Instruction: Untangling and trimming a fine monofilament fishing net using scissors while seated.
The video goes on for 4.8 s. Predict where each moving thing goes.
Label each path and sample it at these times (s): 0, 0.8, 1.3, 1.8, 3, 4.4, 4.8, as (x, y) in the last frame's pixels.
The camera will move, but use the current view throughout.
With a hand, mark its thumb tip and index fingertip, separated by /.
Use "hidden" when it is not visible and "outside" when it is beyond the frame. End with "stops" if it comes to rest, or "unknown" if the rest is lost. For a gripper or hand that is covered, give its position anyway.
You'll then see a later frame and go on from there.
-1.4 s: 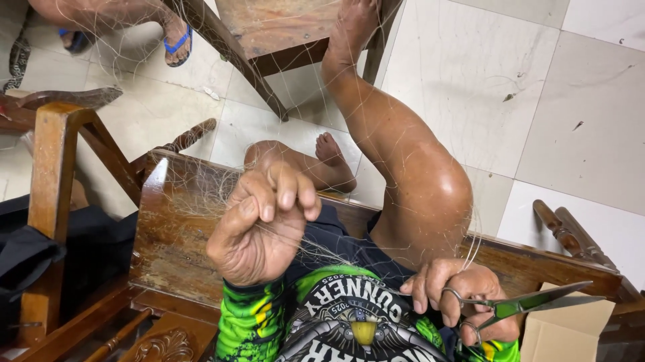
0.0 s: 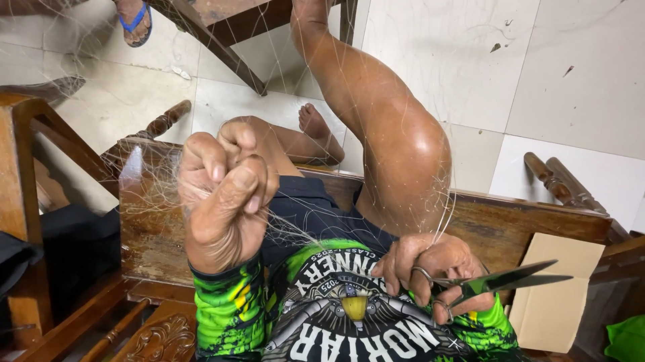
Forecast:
fine monofilament fishing net: (297, 166) (287, 192) (290, 188) (289, 189) (304, 186) (289, 191) (292, 190)
large metal scissors: (484, 285) (493, 279) (489, 272) (492, 272) (488, 268) (503, 277) (508, 278)
left hand: (252, 172)/(219, 179) (276, 147)/(243, 155) (266, 163)/(238, 167) (267, 171)/(239, 173) (263, 176)/(238, 176) (263, 173)/(241, 176) (239, 162)/(228, 150)
right hand: (433, 312)/(425, 303) (438, 315)/(422, 302) (448, 310)/(421, 299) (444, 312)/(421, 301) (434, 307)/(422, 299) (475, 316)/(431, 307) (452, 318)/(436, 309)

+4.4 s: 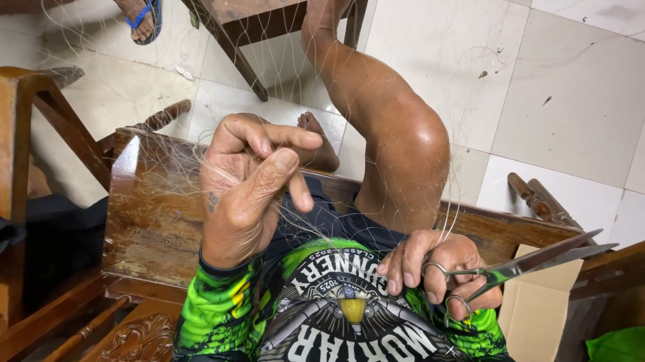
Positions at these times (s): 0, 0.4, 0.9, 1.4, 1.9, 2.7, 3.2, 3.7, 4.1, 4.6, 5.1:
fine monofilament fishing net: (307, 176) (309, 176) (350, 173) (387, 156) (393, 167) (368, 148) (363, 149) (354, 144) (355, 141) (357, 136) (354, 132)
large metal scissors: (506, 270) (511, 271) (522, 279) (511, 293) (499, 288) (497, 285) (496, 274) (503, 271) (500, 268) (507, 272) (508, 273)
left hand: (288, 153)/(265, 154) (262, 142)/(252, 129) (277, 176)/(304, 165) (368, 181)/(384, 150) (315, 141)/(288, 61) (363, 165)/(363, 148) (358, 174)/(360, 174) (371, 173)/(371, 171) (370, 174)/(371, 174) (375, 168)/(382, 170) (377, 170)/(389, 146)
right hand: (479, 308)/(434, 300) (456, 310)/(440, 301) (467, 320)/(447, 307) (461, 333)/(434, 319) (455, 322)/(431, 318) (452, 324)/(432, 313) (458, 319)/(431, 303) (450, 309)/(438, 301) (452, 306)/(437, 298) (458, 315)/(439, 304) (455, 312)/(441, 305)

